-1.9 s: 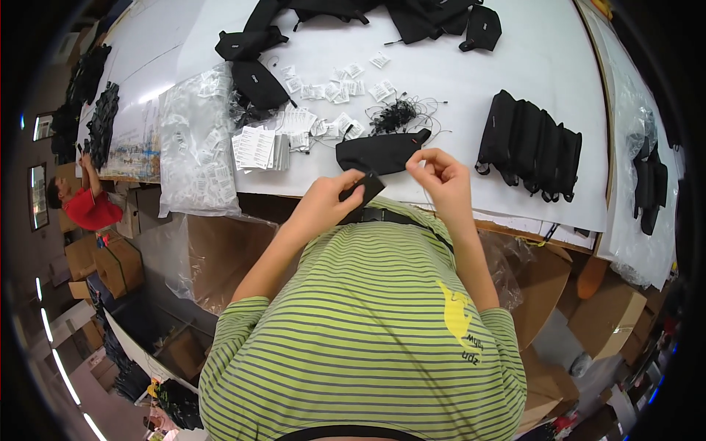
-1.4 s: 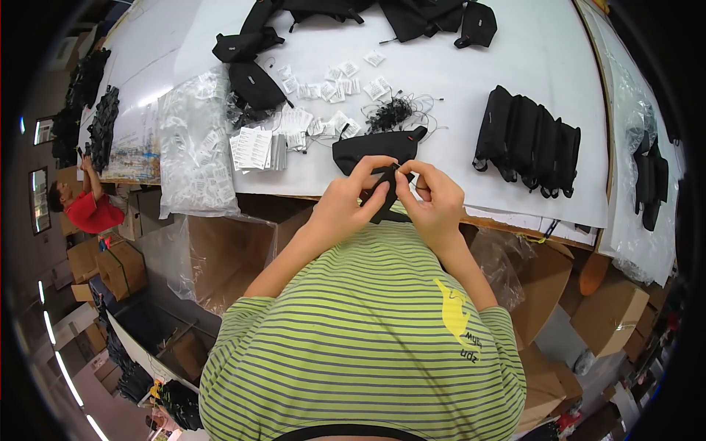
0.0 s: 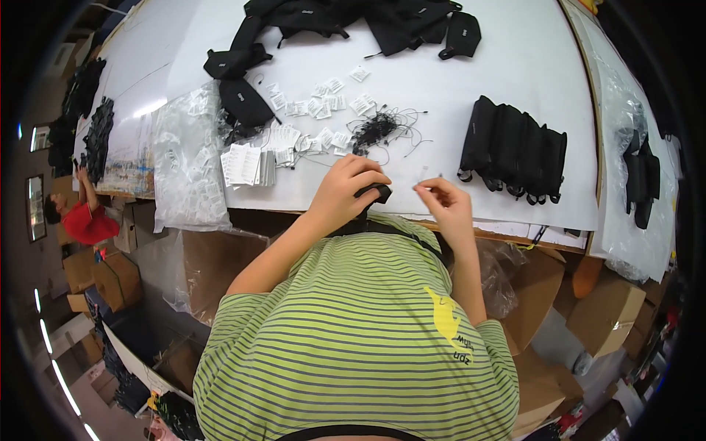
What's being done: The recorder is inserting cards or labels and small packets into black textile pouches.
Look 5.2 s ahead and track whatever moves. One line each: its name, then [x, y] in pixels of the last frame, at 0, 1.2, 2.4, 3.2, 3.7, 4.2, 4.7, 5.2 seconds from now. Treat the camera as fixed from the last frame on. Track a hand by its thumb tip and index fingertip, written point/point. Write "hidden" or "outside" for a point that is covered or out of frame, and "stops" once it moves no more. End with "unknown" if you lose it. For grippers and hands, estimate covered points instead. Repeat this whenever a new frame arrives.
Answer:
black zip pouch: [362, 209] [357, 204] [368, 224] [385, 253] [385, 250] [345, 259] [349, 241] [343, 266]
black and white folded hang tag: [377, 193] [382, 212] [394, 266] [430, 281] [457, 280] [449, 294] [428, 273] [399, 237]
black tag string: [406, 187] [397, 200] hidden hidden hidden hidden [444, 311] [447, 225]
left hand: [382, 192]/[383, 184] [369, 217]/[367, 215] [371, 203]/[376, 193] [377, 228]/[412, 232] [379, 219]/[402, 217] [304, 250]/[311, 235] [313, 221]/[322, 209] [308, 283]/[315, 266]
right hand: [419, 190]/[419, 188] [397, 208]/[400, 200] [412, 319]/[410, 312] [473, 354]/[466, 361] [486, 350]/[480, 363] [483, 351]/[476, 358] [477, 342]/[468, 349] [391, 269]/[374, 212]

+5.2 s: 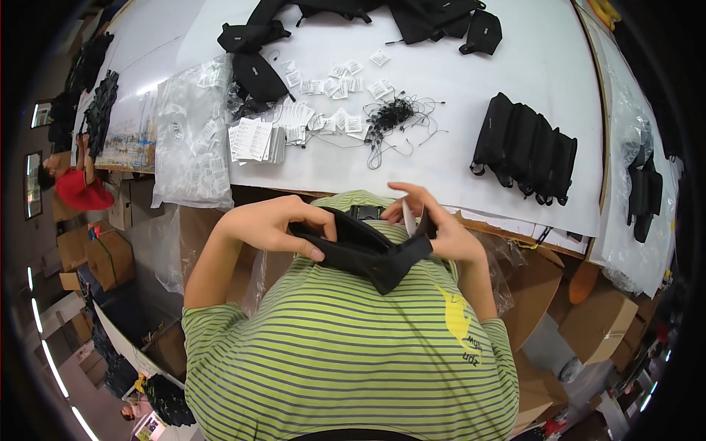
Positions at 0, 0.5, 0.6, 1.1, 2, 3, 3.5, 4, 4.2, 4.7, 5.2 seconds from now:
black zip pouch: [359, 247] [373, 188] [387, 209] [390, 194] [405, 169] [388, 144] [407, 156] [375, 112] [400, 134] [405, 182] [536, 180]
black and white folded hang tag: [417, 220] [513, 166] [510, 145] [455, 125] hidden hidden hidden hidden hidden hidden hidden
black tag string: [466, 213] [462, 156] [463, 174] [454, 174] hidden hidden hidden hidden hidden hidden hidden
left hand: [321, 262]/[329, 245] [349, 205]/[347, 195] [365, 227]/[363, 218] [366, 203]/[366, 193] [352, 124]/[347, 114] [381, 122]/[386, 115] [408, 121]/[412, 120] [362, 90]/[373, 90] [377, 113]/[389, 118] [366, 171]/[379, 152] [296, 129]/[292, 108]
right hand: [408, 253]/[393, 194] [503, 168]/[501, 170] [507, 154]/[498, 156] [458, 135]/[458, 151] [427, 193]/[430, 187] [440, 148]/[424, 147] [451, 133]/[456, 129] [421, 178]/[430, 148] [425, 184]/[402, 154] [446, 191]/[441, 167] [551, 186]/[554, 173]

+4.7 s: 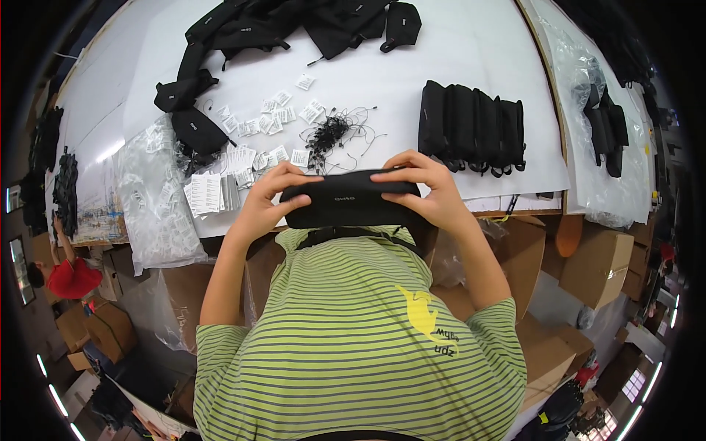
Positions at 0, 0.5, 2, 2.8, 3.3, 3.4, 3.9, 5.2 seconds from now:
black zip pouch: [351, 200] [484, 158] [526, 131] stops
black zip pouch: [179, 94] [179, 94] [179, 94] [179, 94] [179, 94] [179, 94] [179, 94] [318, 137]
black and white folded hang tag: hidden hidden [215, 195] [306, 186] [309, 216] [308, 213] [331, 158] hidden
black tag string: hidden hidden [358, 137] [328, 162] [321, 187] [320, 185] [344, 156] [324, 168]
left hand: [309, 201]/[317, 180] [242, 174]/[233, 154] [228, 182]/[211, 175] [315, 183]/[314, 170] [314, 186]/[318, 185] [311, 183]/[313, 182] [222, 92]/[220, 81] [316, 170]/[316, 166]
right hand: [389, 200]/[376, 179] [502, 159]/[502, 145] [365, 152]/[369, 148] [331, 169]/[336, 147] [325, 190]/[328, 185] [321, 187]/[325, 185] [344, 155]/[346, 160] [332, 175]/[332, 170]

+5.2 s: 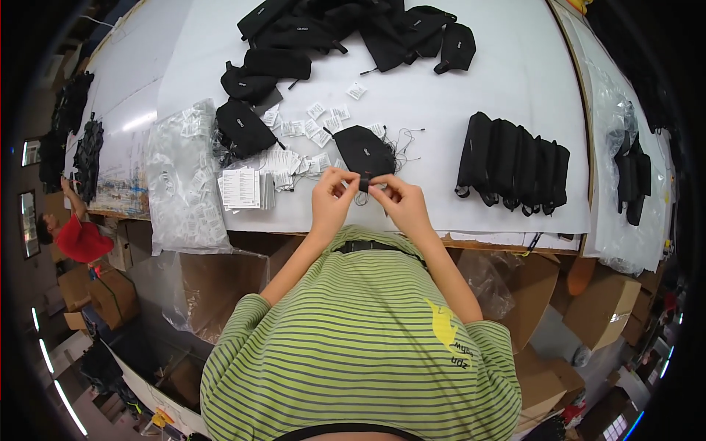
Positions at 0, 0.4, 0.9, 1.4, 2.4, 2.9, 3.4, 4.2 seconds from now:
black zip pouch: [364, 151] [365, 153] [366, 153] [365, 154] [383, 188] [381, 197] [352, 184] [391, 224]
black and white folded hang tag: hidden hidden hidden hidden hidden [404, 235] [446, 204] [457, 158]
black tag string: [367, 184] [376, 182] [384, 188] [386, 197] hidden hidden [414, 180] hidden
left hand: [359, 184]/[359, 180] [364, 185]/[362, 181] [377, 191]/[377, 189] [382, 201]/[378, 198] [374, 203]/[377, 189] [368, 204]/[369, 195] [339, 198]/[331, 184] [369, 240]/[369, 225]
right hand: [374, 192]/[375, 187] [397, 187]/[400, 181] [391, 191]/[391, 179] [393, 195]/[393, 182] [398, 191]/[395, 181] [401, 193]/[393, 179] [431, 214]/[438, 194] [453, 157]/[452, 178]

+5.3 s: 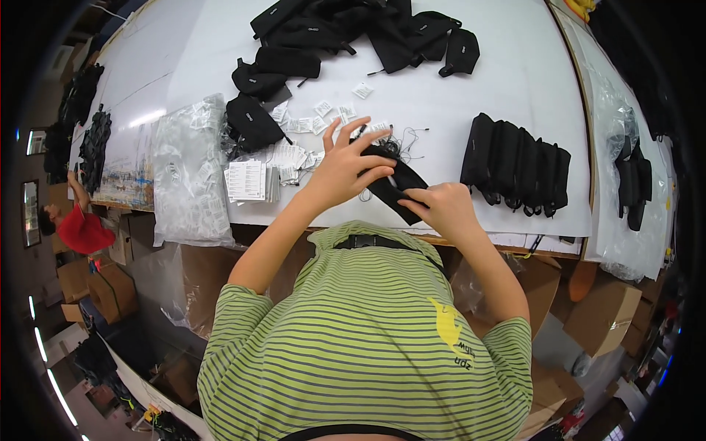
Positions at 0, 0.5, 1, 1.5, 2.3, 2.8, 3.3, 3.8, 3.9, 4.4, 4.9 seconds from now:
black zip pouch: [397, 185] [373, 164] [388, 190] [361, 166] [318, 209] [383, 217] [576, 190] [567, 178] [565, 174] [557, 176] [556, 180]
left hand: [380, 164]/[379, 144] [366, 153]/[368, 142] [389, 160]/[396, 164] [358, 147]/[360, 143] [294, 185]/[302, 164] [355, 183]/[362, 182] [456, 155]/[437, 142] [489, 158]/[457, 125] [492, 160]/[460, 125] [493, 162]/[456, 135] [506, 168]/[479, 147]
right hand: [404, 204]/[413, 197] [421, 181]/[415, 175] [421, 160]/[427, 155] [399, 207]/[396, 175] [339, 219]/[344, 178] [430, 212]/[425, 204] [574, 214]/[567, 203] [554, 186]/[563, 180] [543, 186]/[561, 176] [539, 187]/[554, 176] [538, 186]/[534, 185]

